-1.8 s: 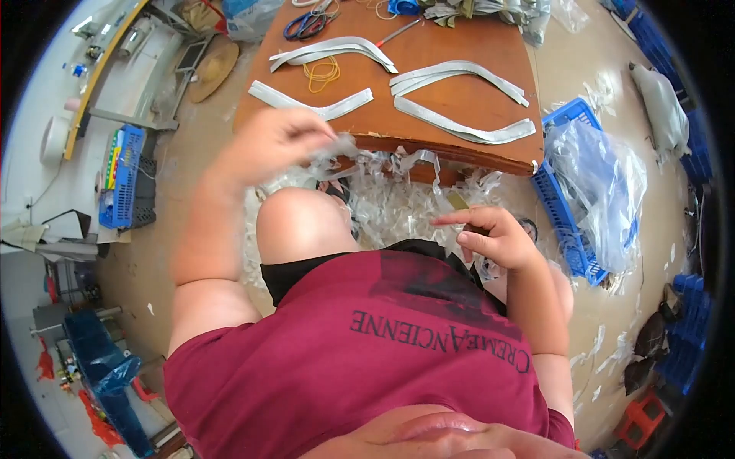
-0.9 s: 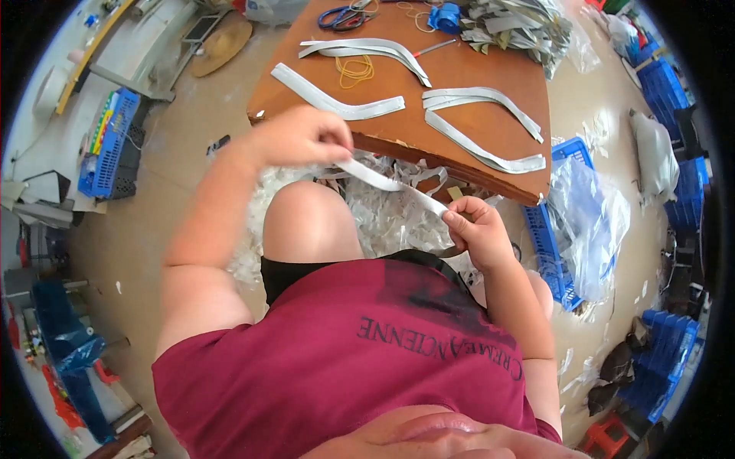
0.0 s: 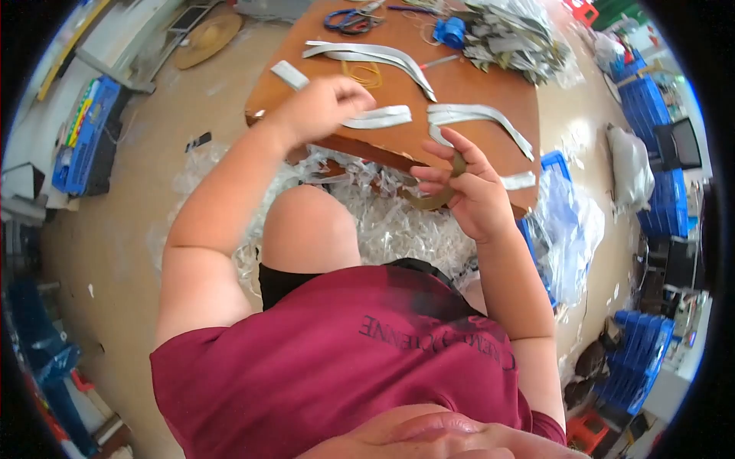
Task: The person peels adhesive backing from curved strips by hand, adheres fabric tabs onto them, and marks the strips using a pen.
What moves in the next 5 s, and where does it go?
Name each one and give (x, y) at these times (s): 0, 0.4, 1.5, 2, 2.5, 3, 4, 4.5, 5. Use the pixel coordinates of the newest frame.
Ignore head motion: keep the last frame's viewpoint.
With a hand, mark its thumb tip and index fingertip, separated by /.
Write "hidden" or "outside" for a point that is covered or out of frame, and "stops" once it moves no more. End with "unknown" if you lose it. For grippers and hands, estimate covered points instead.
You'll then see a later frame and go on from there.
curved gray and olive strip: (444, 194) (524, 259) (533, 370) (523, 369) (496, 375) (515, 366) (403, 174) (433, 229) (392, 62)
clear backing film: hidden hidden hidden hidden (513, 309) (530, 319) (466, 255) hidden hidden
left hand: (368, 104)/(369, 104) (508, 243)/(510, 241) (513, 328)/(530, 312) (507, 321)/(521, 307) (499, 311)/(503, 310) (496, 285)/(507, 293) (354, 159)/(369, 154) (429, 219)/(428, 218) (323, 58)/(328, 54)
right hand: (450, 179)/(444, 129) (501, 256)/(563, 220) (503, 336)/(497, 329) (496, 330)/(495, 330) (504, 324)/(508, 327) (522, 324)/(524, 331) (468, 269)/(468, 256) (492, 211)/(493, 212) (468, 106)/(463, 103)

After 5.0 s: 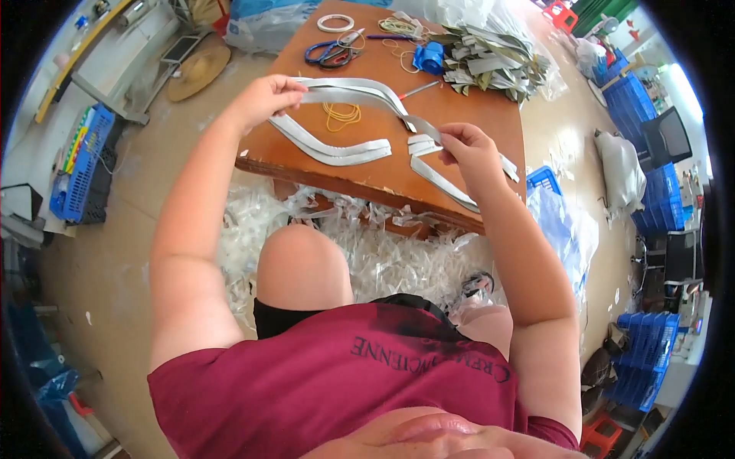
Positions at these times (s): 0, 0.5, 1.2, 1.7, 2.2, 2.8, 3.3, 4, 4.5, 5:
red-capped pen: (419, 90) (419, 90) (413, 95) (493, 85) (561, 226) (562, 234) (549, 227) (533, 232) (530, 229) (532, 225)
curved gray and olive strip: (365, 99) (362, 82) (373, 78) (373, 78) hidden hidden hidden hidden hidden hidden
left hand: (301, 96)/(306, 92) (311, 70)/(309, 71) (348, 91)/(350, 89) (346, 95)/(350, 91) (522, 359)/(526, 367) (533, 268)/(546, 270) (493, 218)/(504, 210) (486, 215)/(499, 206) stops
right hand: (445, 136)/(440, 133) (415, 108)/(415, 110) (430, 96)/(422, 88) (499, 88)/(498, 86) (549, 204)/(544, 193) (558, 212)/(547, 202) (533, 202)/(528, 203) (509, 209)/(511, 213) stops

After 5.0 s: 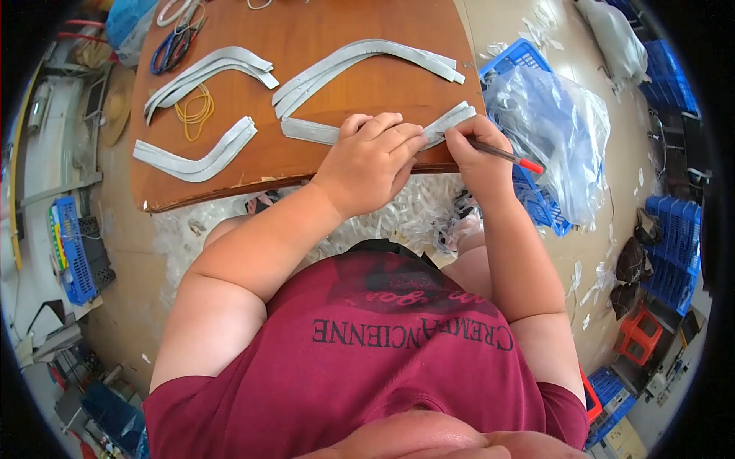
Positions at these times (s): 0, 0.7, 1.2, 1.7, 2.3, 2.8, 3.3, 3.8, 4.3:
red-capped pen: (494, 151) (521, 131) (495, 96) (484, 91) (490, 90) (509, 98) (539, 134) (466, 176) (255, 152)
left hand: (407, 159)/(422, 140) (414, 159)/(428, 137) (414, 69)/(427, 60) (408, 69)/(422, 61) (406, 69)/(420, 61) (409, 69)/(423, 59) outside (147, 138)/(149, 128) (210, 173)/(206, 160)
right hand: (450, 134)/(455, 139) (488, 96)/(485, 98) (466, 68)/(466, 70) (454, 68)/(458, 75) (458, 71)/(460, 75) (483, 70)/(485, 78) (514, 98)/(517, 105) (421, 147)/(428, 150) (222, 156)/(232, 153)

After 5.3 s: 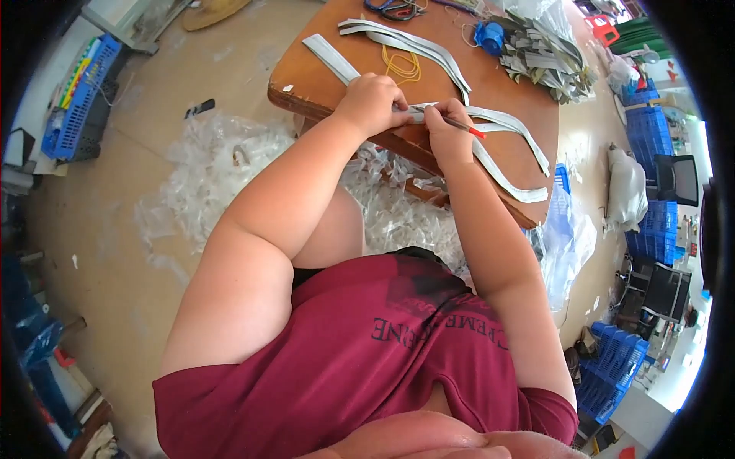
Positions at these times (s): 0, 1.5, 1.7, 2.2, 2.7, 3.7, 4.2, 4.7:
red-capped pen: (452, 122) (504, 79) (504, 85) (490, 87) (490, 88) (542, 124) (552, 277) (539, 252)
left hand: (408, 118)/(399, 108) (434, 61)/(441, 59) (443, 71)/(456, 69) (440, 70)/(453, 68) (440, 71)/(453, 69) (443, 70)/(454, 70) (448, 45)/(451, 43) (527, 270)/(511, 262)
right hand: (428, 110)/(431, 114) (484, 66)/(486, 72) (484, 71)/(485, 76) (473, 74)/(473, 79) (472, 76)/(472, 82) (525, 104)/(523, 108) (539, 249)/(540, 252) (537, 245)/(545, 234)

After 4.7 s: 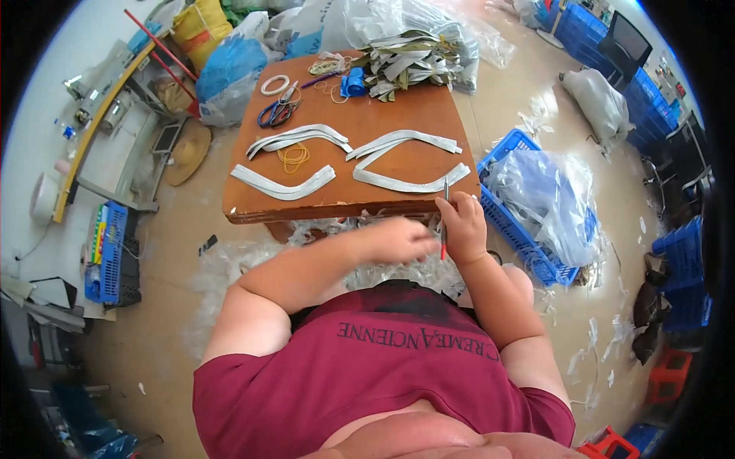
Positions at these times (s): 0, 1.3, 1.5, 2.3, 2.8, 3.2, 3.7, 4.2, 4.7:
red-capped pen: (444, 220) (340, 96) (332, 107) stops
stack of curved gray strips: (411, 187) (411, 187) (411, 187) (416, 197) (447, 216) (469, 221) (473, 221) (471, 218) (469, 224)
left hand: (434, 242)/(426, 246) (377, 118)/(366, 115) (437, 183)/(432, 170) (452, 207)/(456, 195) (467, 229)/(474, 212) (474, 238)/(490, 217) (484, 238)/(492, 225) (481, 235)/(486, 225) (484, 232)/(490, 225)
right hand: (445, 217)/(442, 202) (445, 223)/(441, 214) (444, 232)/(439, 223) (471, 209)/(460, 216) (480, 209)/(475, 205) (498, 231)/(492, 217) (499, 232)/(490, 217) (504, 226)/(492, 212) (502, 225)/(492, 216)

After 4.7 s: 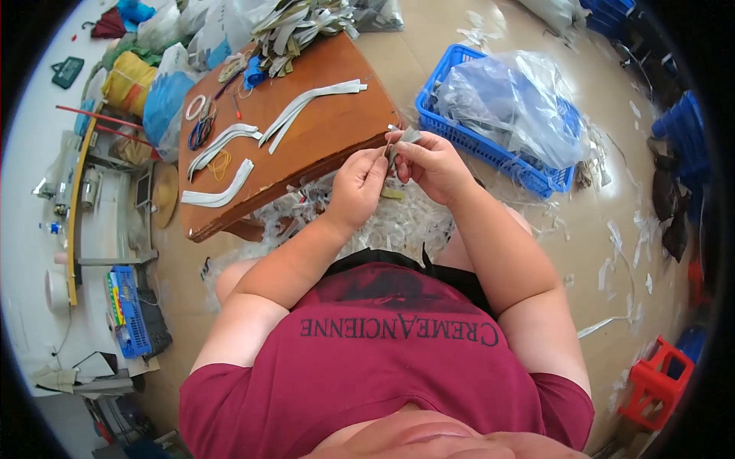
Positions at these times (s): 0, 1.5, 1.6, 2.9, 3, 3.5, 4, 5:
stack of curved gray strips: (393, 158) (430, 122) (430, 130) (423, 156) (425, 158) (415, 159) (419, 157) (428, 149)
stack of curved gray strips: (304, 98) (322, 100) (320, 101) (390, 163) (386, 162) (385, 164) (380, 168) (385, 170)
left hand: (384, 161)/(394, 151) (332, 98)/(334, 90) (333, 100)/(334, 91) (390, 154)/(401, 139) (385, 148)/(396, 133) (389, 154)/(393, 139) (385, 150)/(385, 142) (386, 153)/(386, 151)
right hand: (401, 145)/(389, 139) (408, 125)/(396, 129) (410, 125)/(398, 129) (422, 131)/(409, 116) (421, 133)/(408, 117) (410, 137)/(404, 125) (406, 137)/(404, 136) (400, 151)/(402, 146)

